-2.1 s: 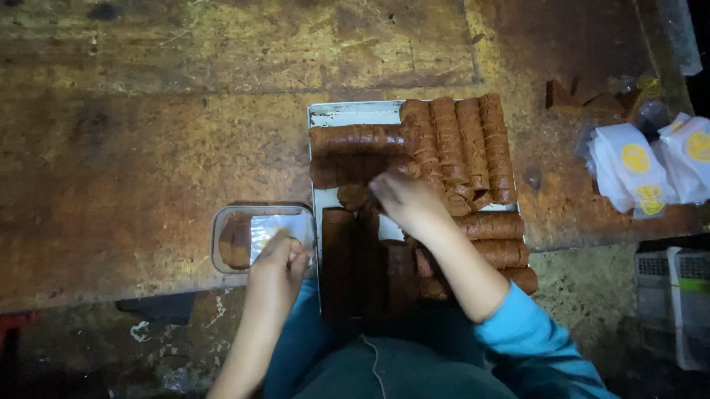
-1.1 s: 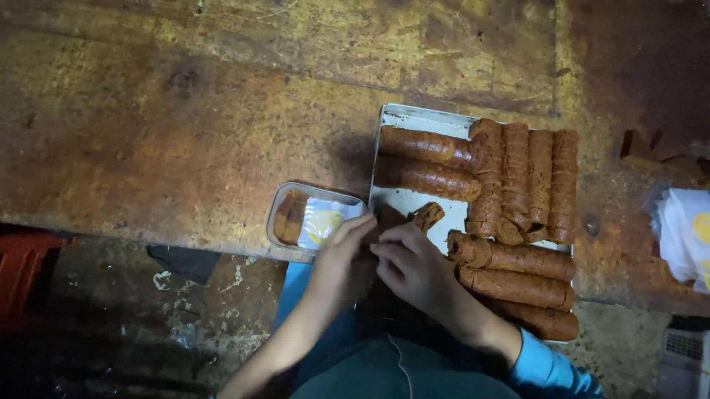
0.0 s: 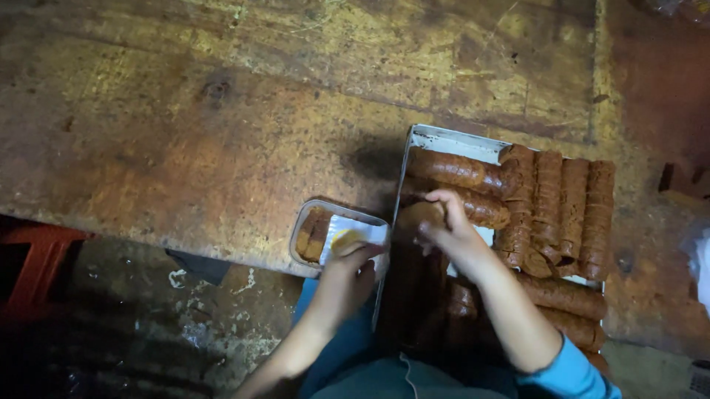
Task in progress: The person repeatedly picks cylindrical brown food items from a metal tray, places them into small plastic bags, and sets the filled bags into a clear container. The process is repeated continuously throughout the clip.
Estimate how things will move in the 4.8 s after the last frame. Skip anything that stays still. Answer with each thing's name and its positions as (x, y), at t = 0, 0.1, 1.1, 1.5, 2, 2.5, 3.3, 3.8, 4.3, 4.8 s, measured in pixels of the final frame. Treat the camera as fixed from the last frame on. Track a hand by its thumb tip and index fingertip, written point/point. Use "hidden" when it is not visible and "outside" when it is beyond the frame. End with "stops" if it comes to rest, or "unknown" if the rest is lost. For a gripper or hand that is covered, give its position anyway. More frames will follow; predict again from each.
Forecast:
brown cake slice: (422, 218) (403, 234) hidden hidden hidden hidden hidden hidden hidden hidden
brown cake slice: hidden hidden hidden (411, 246) (436, 247) hidden hidden hidden hidden hidden
brown cake slice: hidden hidden hidden hidden hidden (410, 241) (454, 281) (507, 168) hidden hidden
clear bag with yellow logo: hidden hidden (348, 244) (391, 251) (438, 260) hidden hidden hidden hidden hidden
clear bag with yellow logo: hidden hidden hidden hidden hidden (360, 251) (447, 256) (505, 160) hidden hidden
left hand: (372, 263)/(386, 250) (382, 267)/(393, 237) (387, 262)/(384, 257) (390, 258)/(402, 241) (442, 321)/(466, 303) (374, 260)/(383, 253) (446, 291)/(464, 257) (367, 365)/(373, 349) unknown
right hand: (423, 226)/(427, 201) (403, 252)/(420, 221) (427, 263)/(411, 234) (418, 264)/(438, 240) (445, 266)/(442, 230) (410, 255)/(410, 226) (459, 304)/(448, 278) (520, 250)/(510, 220) (529, 239)/(538, 218) (599, 261)/(613, 242)

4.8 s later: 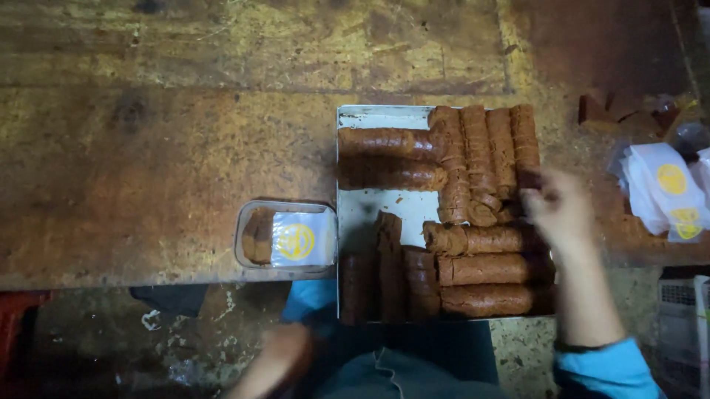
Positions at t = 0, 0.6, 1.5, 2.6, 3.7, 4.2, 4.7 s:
brown cake scrap: (535, 199) (574, 214) stops
brown cake slice: hidden (408, 205) (378, 243) hidden hidden hidden hidden
brown cake slice: hidden hidden hidden hidden (389, 233) (374, 235) (400, 180)
clear bag with yellow logo: hidden (295, 233) (367, 217) hidden hidden hidden hidden
clear bag with yellow logo: hidden hidden hidden hidden (316, 231) (357, 208) (393, 182)
left hand: (295, 351)/(293, 339) (325, 250)/(319, 243) (357, 253)/(371, 225) (358, 248)/(370, 213) (336, 242)/(337, 238) (366, 249)/(371, 212) (338, 248)/(342, 233)
right hand: (529, 197)/(538, 176) (414, 214)/(409, 191) (383, 262)/(370, 235) (389, 253)/(367, 227) (397, 243)/(379, 221) (377, 251)/(357, 230) (404, 224)/(400, 195)

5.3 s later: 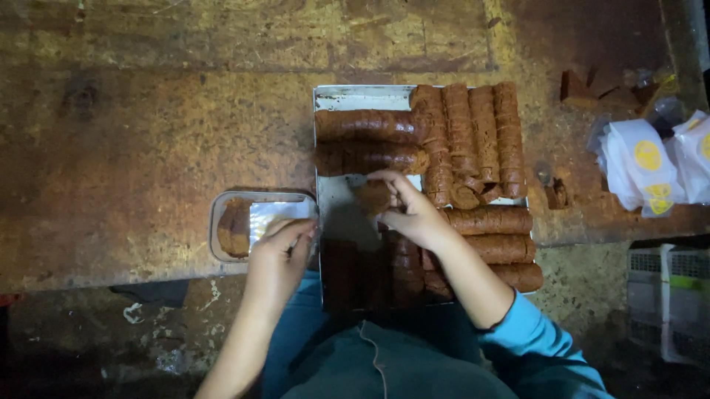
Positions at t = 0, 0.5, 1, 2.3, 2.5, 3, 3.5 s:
brown cake slice: (374, 197) (353, 239) (344, 129) hidden hidden hidden hidden
brown cake slice: hidden hidden hidden hidden hidden (343, 252) (351, 217)
clear bag with yellow logo: (291, 222) (334, 213) (321, 102) hidden hidden hidden hidden
clear bag with yellow logo: hidden hidden (282, 226) (375, 223) (282, 5) hidden hidden
clear bag with yellow logo: hidden hidden hidden hidden (280, 226) (303, 236) (330, 219)
left hand: (312, 233)/(317, 223) (336, 249)/(349, 215) (312, 239)/(309, 229) (357, 278)/(370, 252) (302, 248)/(301, 242) (323, 258)/(323, 258) (328, 261)/(347, 225)
right hand: (378, 220)/(368, 178) (358, 254)/(336, 217) (373, 209)/(365, 200) (380, 228)/(359, 207) (388, 226)/(379, 200) (334, 265)/(328, 246) (355, 235)/(365, 211)

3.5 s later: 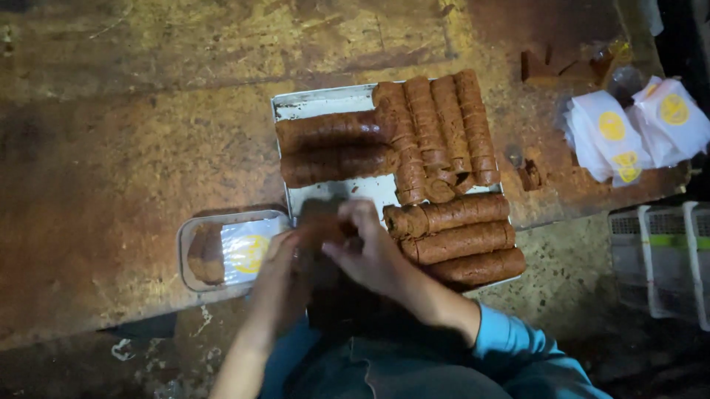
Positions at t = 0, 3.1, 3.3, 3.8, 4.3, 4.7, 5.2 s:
brown cake slice: hidden hidden hidden (370, 230) (347, 241) (378, 227) hidden
clear bag with yellow logo: hidden (262, 247) (259, 242) (260, 235) (318, 202) (374, 214) hidden
left hand: (305, 278)/(319, 240) (275, 255)/(251, 249) (282, 256)/(275, 266) (276, 250)/(279, 226) (335, 263)/(341, 210) (355, 271)/(360, 240) (276, 259)/(280, 246)
right hand: (328, 249)/(336, 223) (464, 205)/(433, 174) (375, 253)/(358, 225) (366, 231)/(363, 219) (356, 256)/(335, 235) (373, 225)/(366, 222) (397, 224)/(376, 204)

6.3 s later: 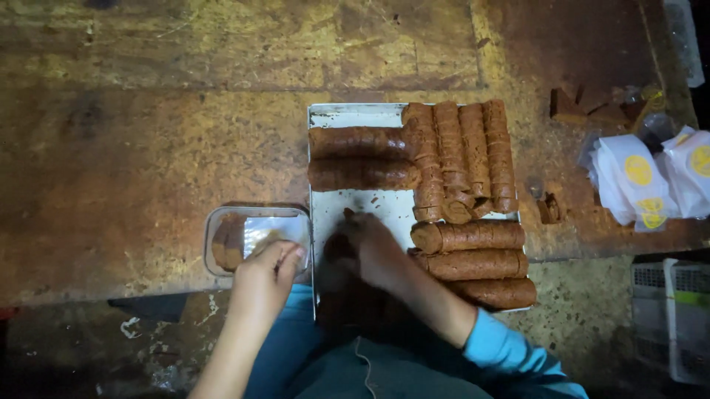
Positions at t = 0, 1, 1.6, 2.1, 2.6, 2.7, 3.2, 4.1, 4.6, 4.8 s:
brown cake slice: hidden hidden (364, 270) (389, 212) (375, 235) (375, 236) (363, 264) hidden hidden hidden
clear bag with yellow logo: (277, 239) (369, 243) hidden hidden hidden hidden hidden hidden hidden hidden
clear bag with yellow logo: hidden hidden (277, 245) (295, 243) (296, 250) (296, 251) (348, 251) hidden hidden hidden
clear bag with yellow logo: hidden hidden hidden hidden hidden hidden hidden (277, 240) (291, 247) (288, 247)
left hand: (297, 253)/(294, 252) (330, 270)/(341, 252) (289, 266)/(295, 260) (318, 263)/(322, 257) (322, 267)/(324, 263) (322, 268)/(324, 263) (340, 273)/(348, 239) (294, 268)/(293, 268) (306, 263)/(312, 255) (310, 266)/(315, 258)
right hand: (339, 259)/(342, 227) (386, 228)/(382, 231) (361, 285)/(364, 263) (391, 213)/(385, 194) (385, 252)/(373, 222) (388, 258)/(372, 222) (363, 277)/(354, 239) (366, 286)/(351, 235) (369, 286)/(365, 272) (371, 285)/(358, 267)

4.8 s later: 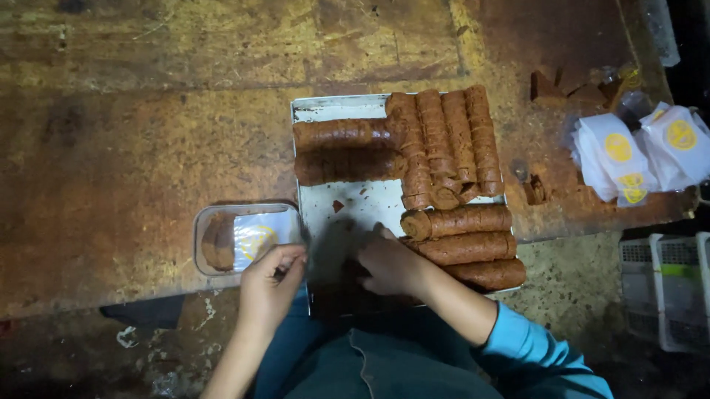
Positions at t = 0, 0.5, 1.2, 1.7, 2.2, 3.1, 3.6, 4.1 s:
brown cake slice: (355, 272) (349, 247) hidden hidden hidden hidden hidden hidden
brown cake slice: hidden hidden (354, 299) (359, 229) (343, 248) hidden hidden hidden
brown cake slice: hidden hidden hidden hidden hidden (381, 218) (381, 229) (366, 255)
clear bag with yellow logo: (277, 242) (334, 220) hidden hidden hidden hidden hidden hidden
clear bag with yellow logo: hidden hidden (268, 237) (296, 230) (343, 238) hidden hidden hidden
clear bag with yellow logo: hidden hidden hidden hidden hidden (270, 236) (308, 231) (339, 231)
left hand: (301, 259)/(305, 251) (334, 260)/(342, 225) (291, 253)/(289, 250) (303, 258)/(314, 228) (333, 265)/(343, 230) (287, 250)/(294, 245) (311, 251)/(325, 232) (357, 269)/(359, 242)
right hand: (363, 275)/(350, 258) (348, 263)/(338, 229) (360, 317)/(347, 288) (355, 237)/(349, 214) (347, 256)/(351, 237) (373, 265)/(367, 245) (385, 231)/(386, 221) (374, 266)/(362, 235)

